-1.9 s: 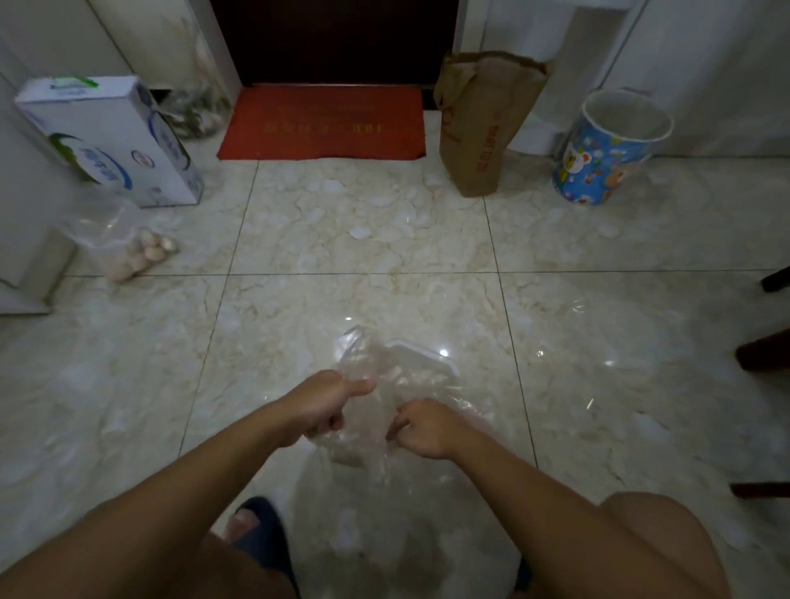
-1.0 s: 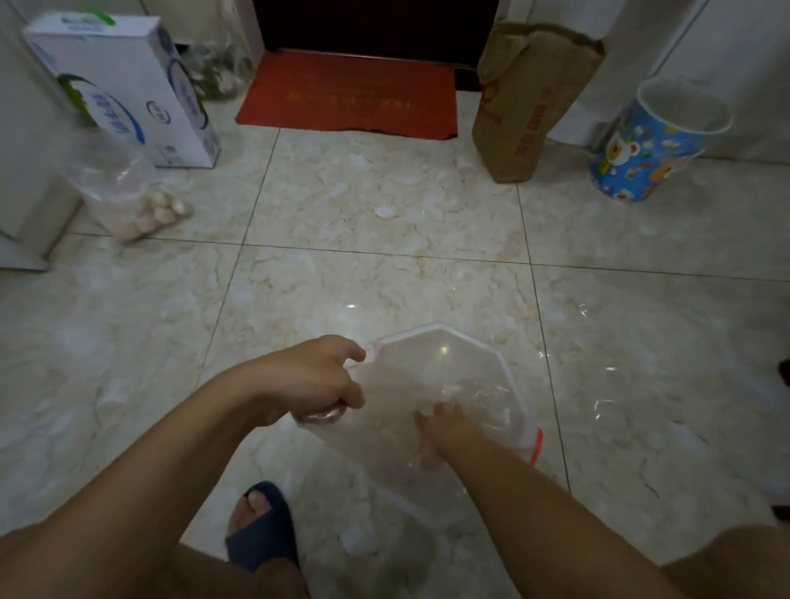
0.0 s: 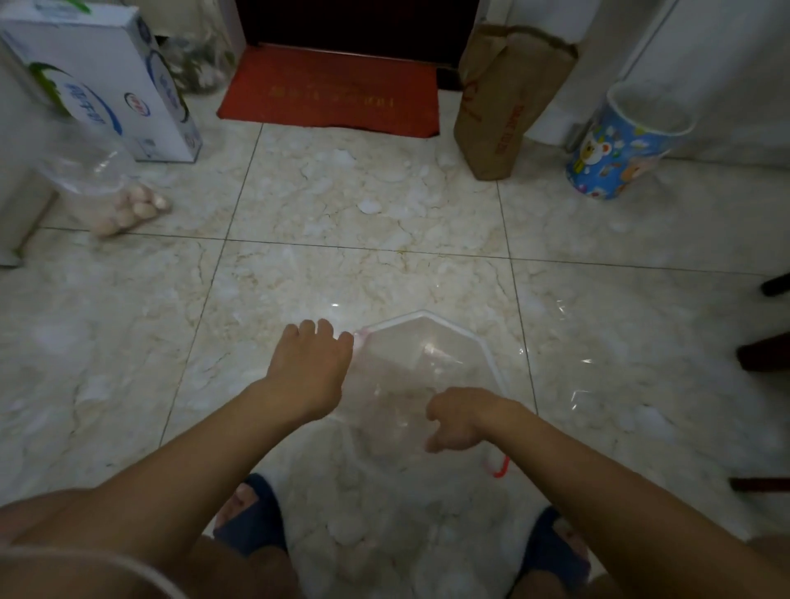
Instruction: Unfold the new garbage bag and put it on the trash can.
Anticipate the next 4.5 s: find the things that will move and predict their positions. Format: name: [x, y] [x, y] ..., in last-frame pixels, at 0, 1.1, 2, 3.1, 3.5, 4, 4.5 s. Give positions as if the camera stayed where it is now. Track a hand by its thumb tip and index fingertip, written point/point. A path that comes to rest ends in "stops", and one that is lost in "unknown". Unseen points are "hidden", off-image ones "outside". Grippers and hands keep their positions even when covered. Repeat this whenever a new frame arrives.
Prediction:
clear plastic garbage bag: [401, 401] [414, 436] [421, 426] [433, 412] [432, 410] [418, 411] [412, 411]
left hand: [324, 373]/[349, 325] [329, 474]/[342, 483] [305, 436]/[331, 459] [359, 425]/[332, 435] [359, 386]/[351, 384] [342, 348]/[335, 356] [315, 337]/[320, 347]
right hand: [424, 441]/[433, 417] [522, 556]/[483, 532] [504, 443]/[501, 449] [516, 363]/[519, 377] [504, 348]/[502, 343] [454, 358]/[452, 353] [436, 351]/[435, 344]

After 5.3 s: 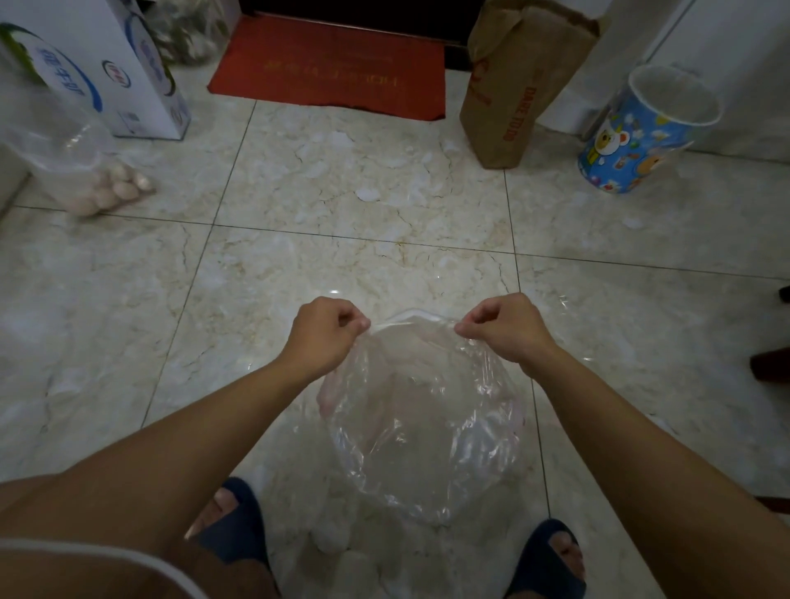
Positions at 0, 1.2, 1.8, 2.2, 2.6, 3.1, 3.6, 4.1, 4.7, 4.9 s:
clear plastic garbage bag: [420, 417] [418, 413] [418, 412] [418, 413] [415, 414] [405, 430] [409, 430] [417, 432] [431, 450] [422, 433]
left hand: [364, 316]/[366, 325] [387, 313]/[380, 327] [392, 308]/[393, 308] [392, 317]/[392, 319] [374, 331]/[378, 329] [335, 357]/[335, 363] [327, 362]/[327, 375] [313, 404]/[320, 410] [397, 348]/[411, 351] [476, 471]/[482, 453]
right hand: [455, 327]/[464, 326] [468, 326]/[463, 327] [473, 336]/[470, 330] [467, 328]/[464, 328] [463, 346]/[450, 344] [468, 346]/[463, 357] [497, 390]/[484, 391] [515, 411]/[499, 405] [524, 449]/[523, 451] [538, 457]/[521, 448]

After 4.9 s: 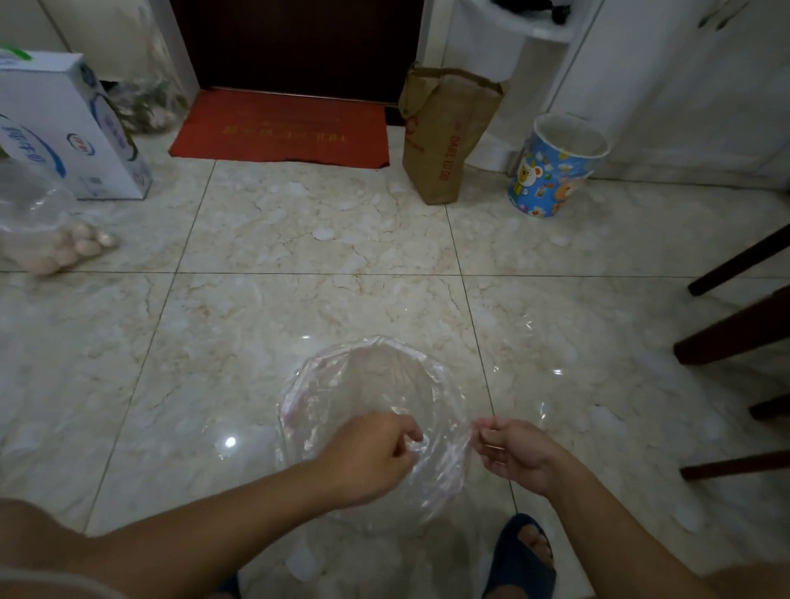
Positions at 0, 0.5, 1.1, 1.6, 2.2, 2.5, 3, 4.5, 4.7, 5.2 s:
left hand: [418, 445]/[424, 432] [406, 541]/[426, 538] [394, 562]/[441, 523] [388, 575]/[424, 545] [427, 519]/[462, 452] [415, 515]/[442, 504] [428, 509]/[450, 504] [383, 455]/[383, 406] [389, 474]/[389, 416] [390, 483]/[376, 424]
right hand: [481, 437]/[466, 432] [483, 435]/[469, 430] [449, 435]/[467, 451] [469, 471]/[461, 473] [463, 428]/[455, 424] [479, 425]/[468, 424] [451, 448]/[440, 452] [442, 394]/[444, 372] [400, 415]/[415, 351] [408, 422]/[429, 358]

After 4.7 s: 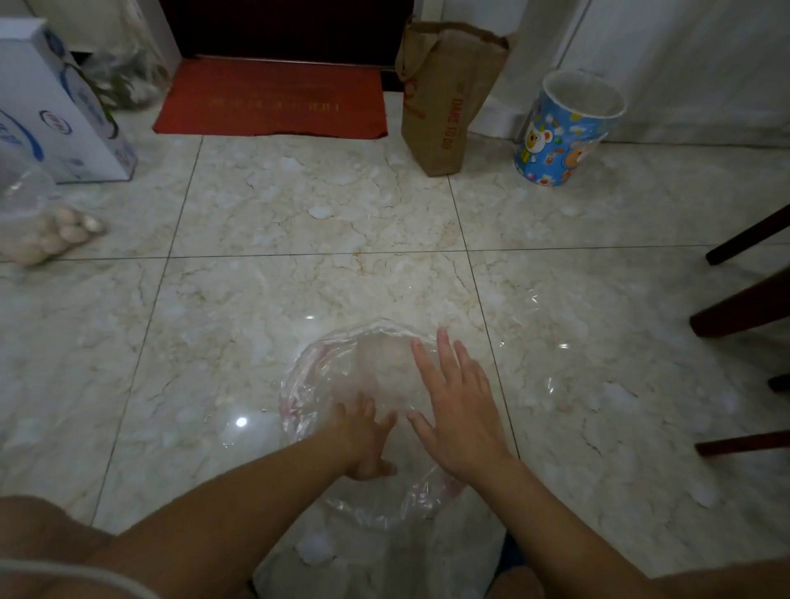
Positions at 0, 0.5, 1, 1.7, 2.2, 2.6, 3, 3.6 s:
clear plastic garbage bag: [377, 422] [376, 425] [373, 427] [376, 425] [375, 431] [377, 425] [379, 420] [387, 436]
left hand: [397, 463]/[395, 402] [398, 469]/[382, 409] [392, 466]/[388, 405] [404, 469]/[412, 412] [407, 460]/[399, 405] [402, 451]/[396, 428] [385, 451]/[364, 413] [363, 478]/[362, 426]
right hand: [406, 404]/[421, 336] [415, 410]/[436, 342] [417, 414]/[430, 350] [423, 399]/[427, 352] [422, 411]/[422, 366] [426, 410]/[428, 357] [414, 415]/[411, 351] [384, 448]/[376, 420]

